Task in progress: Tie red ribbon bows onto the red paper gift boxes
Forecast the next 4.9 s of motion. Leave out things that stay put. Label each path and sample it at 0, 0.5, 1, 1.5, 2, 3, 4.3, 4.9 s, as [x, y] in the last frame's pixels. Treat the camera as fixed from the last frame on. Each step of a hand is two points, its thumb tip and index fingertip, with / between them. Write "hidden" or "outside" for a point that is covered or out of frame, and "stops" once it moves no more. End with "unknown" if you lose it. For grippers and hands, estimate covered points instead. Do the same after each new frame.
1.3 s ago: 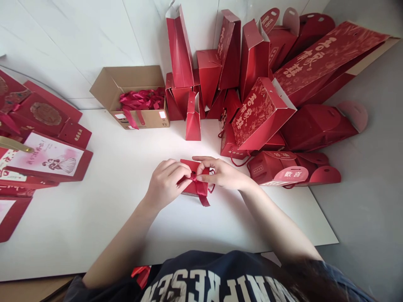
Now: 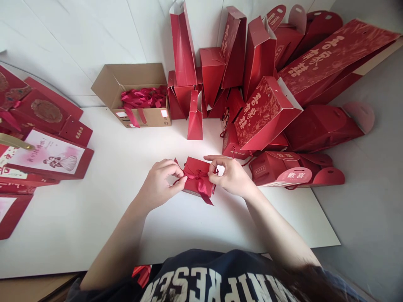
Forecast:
small red paper gift box: [198, 177] [199, 177] [201, 176] [199, 176] [199, 176] [201, 186] [200, 186] [198, 185]
red satin ribbon: [200, 180] [200, 177] [200, 178] [199, 178] [199, 178] [204, 190] [198, 191] [196, 190]
left hand: [182, 177]/[181, 182] [184, 172]/[185, 171] [183, 184]/[192, 193] [187, 174]/[190, 171] [186, 174]/[189, 173] [196, 193]/[185, 193] [191, 178]/[186, 190] [192, 179]/[184, 187]
right hand: [212, 176]/[213, 178] [216, 172]/[215, 171] [216, 166]/[212, 169] [207, 171]/[207, 175] [207, 174]/[210, 176] [205, 179]/[213, 188] [208, 184]/[217, 190] [211, 185]/[213, 193]

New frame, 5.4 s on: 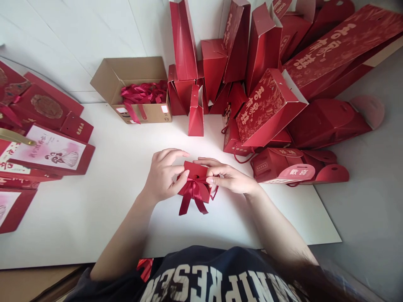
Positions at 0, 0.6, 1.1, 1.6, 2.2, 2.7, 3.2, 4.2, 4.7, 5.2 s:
left hand: [186, 172]/[181, 182] [188, 176]/[181, 183] [186, 172]/[184, 184] [181, 173]/[185, 170] [188, 176]/[186, 179] [189, 170]/[181, 182] [190, 169]/[178, 182] [191, 166]/[191, 181] [192, 169]/[185, 184] [184, 164]/[182, 180]
right hand: [208, 181]/[211, 189] [194, 192]/[203, 189] [211, 181]/[210, 182] [212, 177]/[210, 176] [207, 180]/[215, 185] [210, 176]/[217, 187] [210, 173]/[219, 189] [206, 178]/[209, 182] [209, 176]/[210, 187] [209, 175]/[217, 184]

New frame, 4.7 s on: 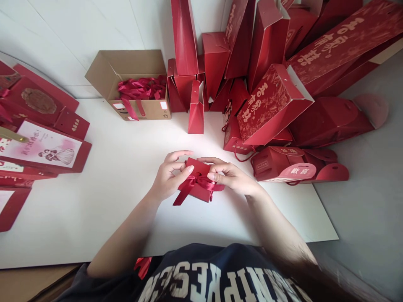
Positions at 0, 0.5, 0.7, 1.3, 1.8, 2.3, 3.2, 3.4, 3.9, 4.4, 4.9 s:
left hand: [192, 167]/[185, 182] [184, 162]/[182, 179] [190, 169]/[181, 180] [187, 167]/[180, 180] [186, 165]/[178, 180] [185, 162]/[181, 177] [186, 164]/[180, 180] [187, 164]/[179, 180] [185, 164]/[180, 179] [192, 167]/[189, 177] [198, 176]/[195, 176]
right hand: [210, 175]/[211, 186] [210, 173]/[217, 183] [211, 172]/[217, 183] [220, 161]/[217, 163] [217, 182]/[219, 191] [224, 187]/[229, 193] [208, 172]/[214, 184] [209, 171]/[216, 183] [211, 171]/[217, 183] [215, 163]/[217, 181] [207, 150]/[211, 173]

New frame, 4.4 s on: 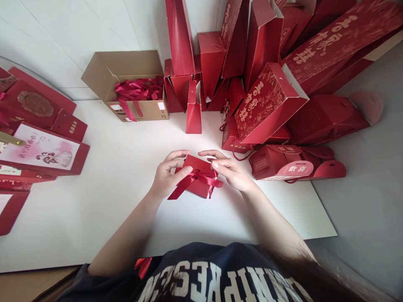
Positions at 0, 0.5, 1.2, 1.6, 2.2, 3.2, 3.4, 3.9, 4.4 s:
small red paper gift box: [196, 176] [197, 177] [195, 177] [186, 171] [185, 174] [191, 186] stops
red satin ribbon: [196, 174] [196, 177] [194, 177] [185, 171] [184, 173] [189, 186] stops
left hand: [190, 167]/[187, 178] [196, 176]/[193, 176] [187, 165]/[180, 177] [177, 158]/[173, 171] [181, 162]/[171, 170] [180, 174]/[175, 184] [180, 172]/[176, 187] [183, 178]/[171, 184] [181, 177]/[172, 184]
right hand: [212, 163]/[215, 180] [205, 150]/[209, 172] [208, 177]/[208, 165] [186, 200]/[173, 195] [206, 208]/[203, 215] [216, 164]/[213, 166] [209, 172]/[210, 179] [207, 181]/[214, 190] [209, 181]/[217, 190]

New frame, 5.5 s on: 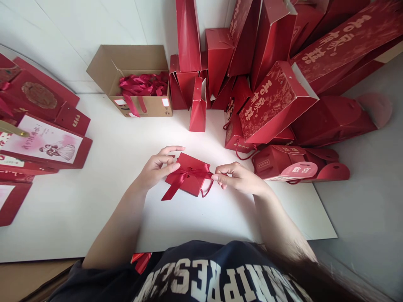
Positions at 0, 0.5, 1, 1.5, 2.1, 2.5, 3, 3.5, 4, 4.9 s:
left hand: [180, 164]/[166, 176] [180, 163]/[166, 173] [175, 156]/[170, 174] [185, 170]/[171, 175] [185, 165]/[171, 171] [183, 161]/[171, 169] [175, 154]/[184, 155] [182, 161]/[181, 176] [186, 163]/[174, 177] [191, 171]/[184, 177]
right hand: [213, 177]/[222, 187] [214, 180]/[223, 189] [220, 157]/[215, 162] [209, 169]/[208, 165] [211, 175]/[216, 185] [210, 181]/[212, 191] [218, 163]/[212, 165] [210, 176]/[211, 185] [210, 176]/[213, 186] [209, 152]/[205, 165]

